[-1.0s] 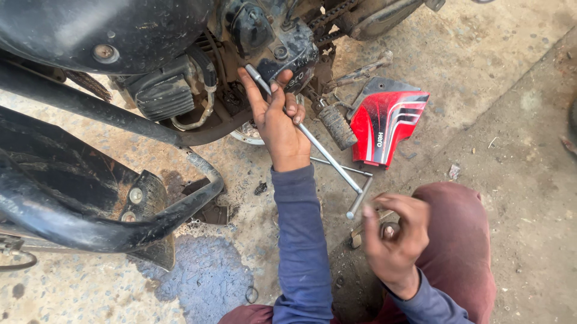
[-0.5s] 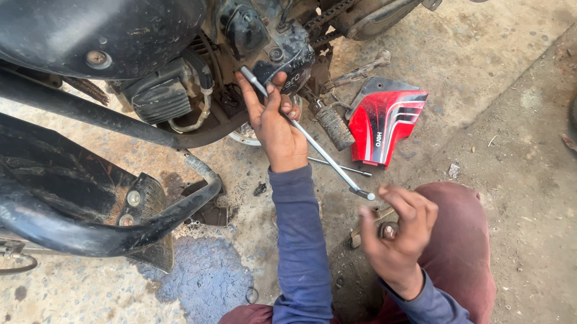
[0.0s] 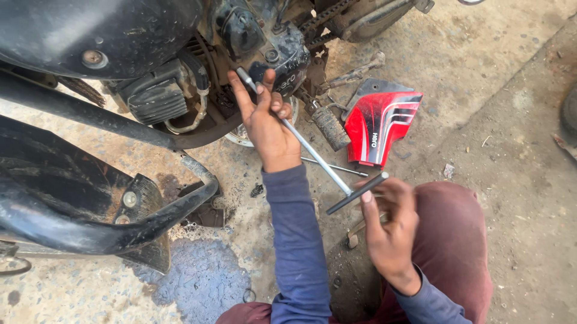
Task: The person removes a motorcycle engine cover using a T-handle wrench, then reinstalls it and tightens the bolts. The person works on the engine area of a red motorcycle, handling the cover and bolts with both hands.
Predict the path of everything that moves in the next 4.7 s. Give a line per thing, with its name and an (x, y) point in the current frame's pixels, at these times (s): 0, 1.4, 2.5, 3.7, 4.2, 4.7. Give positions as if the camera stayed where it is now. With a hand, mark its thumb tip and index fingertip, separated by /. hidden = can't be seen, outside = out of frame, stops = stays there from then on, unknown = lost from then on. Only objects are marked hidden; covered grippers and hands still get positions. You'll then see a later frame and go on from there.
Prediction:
silver T-handle socket wrench: (305, 144) (300, 140) (296, 139) (292, 134) (308, 133) (319, 106)
left hand: (255, 87)/(227, 70) (390, 159)/(357, 138) (206, 211)/(218, 185) (266, 205)/(265, 165) (312, 144)/(288, 109) (288, 61)/(242, 35)
right hand: (370, 195)/(370, 189) (325, 212)/(318, 188) (330, 177)/(324, 153) (342, 175)/(346, 181) (340, 170)/(363, 174) (350, 147)/(377, 155)

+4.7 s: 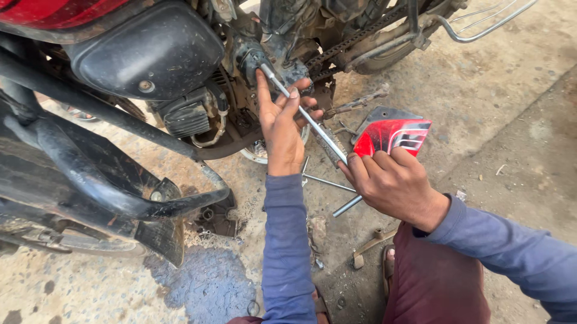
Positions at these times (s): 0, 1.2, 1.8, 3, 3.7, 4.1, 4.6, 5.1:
silver T-handle socket wrench: (317, 129) (337, 130) (338, 128) (336, 124) (334, 126) (330, 126) (335, 126) (322, 127)
left hand: (292, 92)/(258, 71) (310, 93)/(323, 92) (313, 92)/(323, 85) (302, 87)/(310, 76) (298, 83)/(304, 70) (291, 82)/(299, 67) (288, 80)/(294, 62) (283, 98)/(280, 85)
right hand: (342, 164)/(367, 172) (413, 181)/(407, 225) (384, 187)/(417, 163) (393, 190)/(389, 182) (384, 190)/(393, 176) (373, 194)/(388, 172) (377, 203)/(384, 184) (334, 169)/(335, 141)

